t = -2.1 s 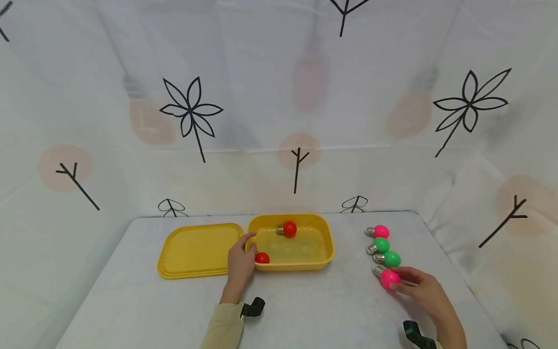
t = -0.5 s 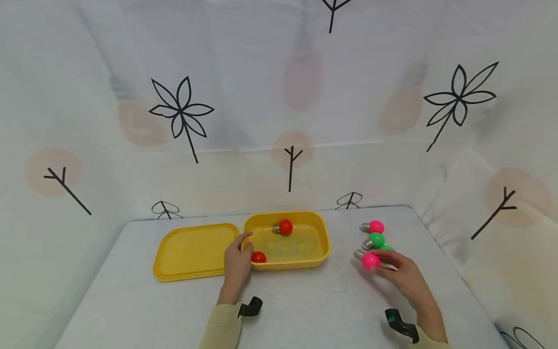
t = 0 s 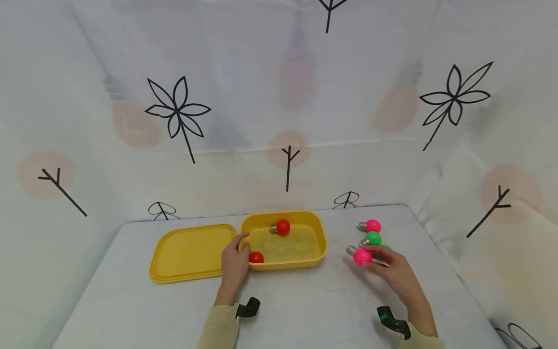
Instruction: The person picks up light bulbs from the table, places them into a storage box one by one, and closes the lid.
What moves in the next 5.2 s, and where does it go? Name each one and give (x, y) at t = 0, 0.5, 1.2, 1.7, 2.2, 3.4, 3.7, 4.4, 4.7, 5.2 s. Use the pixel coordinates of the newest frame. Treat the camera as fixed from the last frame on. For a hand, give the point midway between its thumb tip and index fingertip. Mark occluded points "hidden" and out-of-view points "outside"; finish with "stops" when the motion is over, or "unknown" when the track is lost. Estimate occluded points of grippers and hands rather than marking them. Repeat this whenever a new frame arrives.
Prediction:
pink light bulb: (361, 256) (354, 251) (340, 246) (335, 241) (329, 236) (317, 236) (314, 234) (309, 233) (306, 234) (300, 234)
right hand: (372, 255) (365, 250) (351, 244) (346, 241) (339, 236) (326, 236) (323, 235) (317, 234) (315, 234) (309, 233)

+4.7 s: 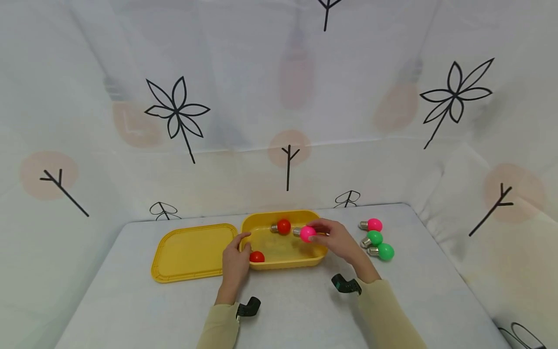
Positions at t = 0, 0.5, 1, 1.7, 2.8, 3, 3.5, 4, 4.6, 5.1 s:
pink light bulb: (306, 234) (300, 233) (296, 230) (288, 231) (282, 238) (281, 238) (280, 242) (280, 246) (281, 249) (286, 256)
right hand: (315, 233) (310, 233) (305, 228) (297, 229) (292, 235) (290, 236) (289, 238) (288, 242) stops

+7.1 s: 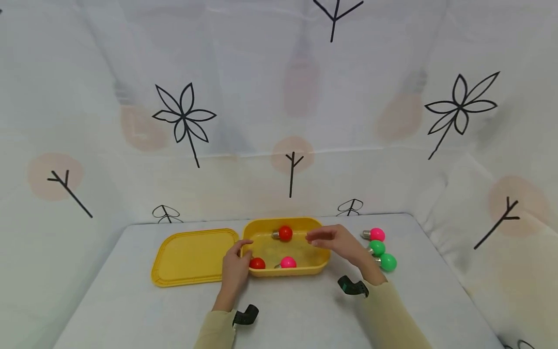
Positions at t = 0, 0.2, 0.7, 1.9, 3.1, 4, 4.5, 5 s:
right hand: (317, 240) (323, 241) (332, 245) (355, 250) (389, 249) (399, 257) (397, 261) (397, 263)

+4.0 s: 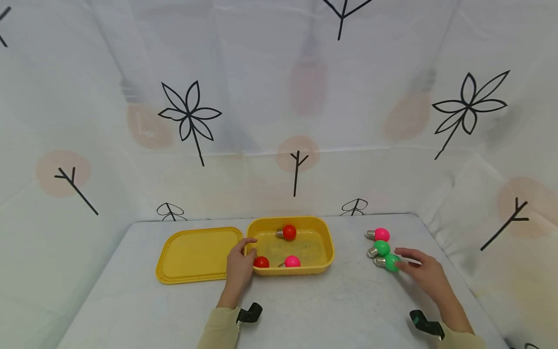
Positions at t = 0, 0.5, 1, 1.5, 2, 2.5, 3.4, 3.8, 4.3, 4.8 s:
green light bulb: (390, 263) (391, 263) (391, 263) (391, 263) (391, 264) (390, 263) (389, 263) (386, 262) (382, 261) (378, 259)
right hand: (404, 257) (402, 262) (402, 263) (401, 264) (402, 264) (401, 263) (399, 264) (395, 262) (392, 261) (389, 259)

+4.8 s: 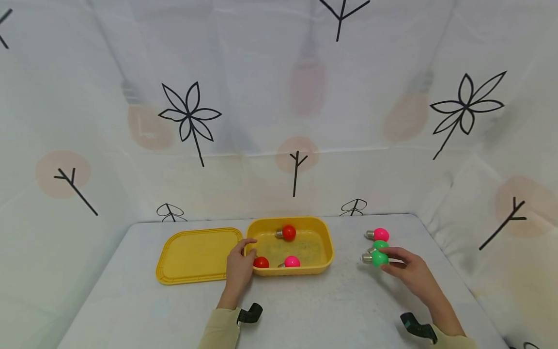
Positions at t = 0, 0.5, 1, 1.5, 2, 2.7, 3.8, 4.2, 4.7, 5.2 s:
green light bulb: (378, 259) (373, 258) (368, 258) (362, 256) (356, 254) (351, 254) (339, 252) (332, 251) (323, 249) (316, 247)
right hand: (388, 259) (383, 258) (378, 257) (371, 256) (366, 255) (362, 254) (349, 252) (342, 251) (333, 249) (326, 247)

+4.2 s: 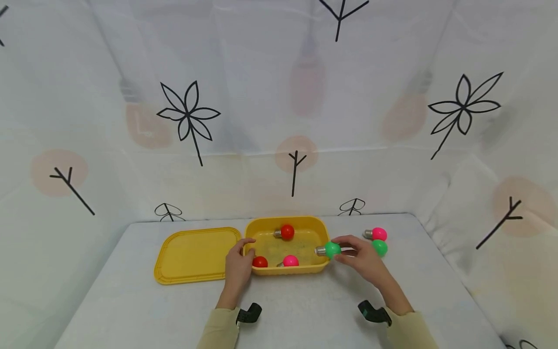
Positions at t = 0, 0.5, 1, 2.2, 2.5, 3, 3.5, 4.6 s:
green light bulb: (330, 250) (321, 249) (315, 247) (304, 239) (298, 237) (294, 237) stops
right hand: (341, 250) (332, 248) (325, 247) (313, 237) (308, 236) (303, 235) stops

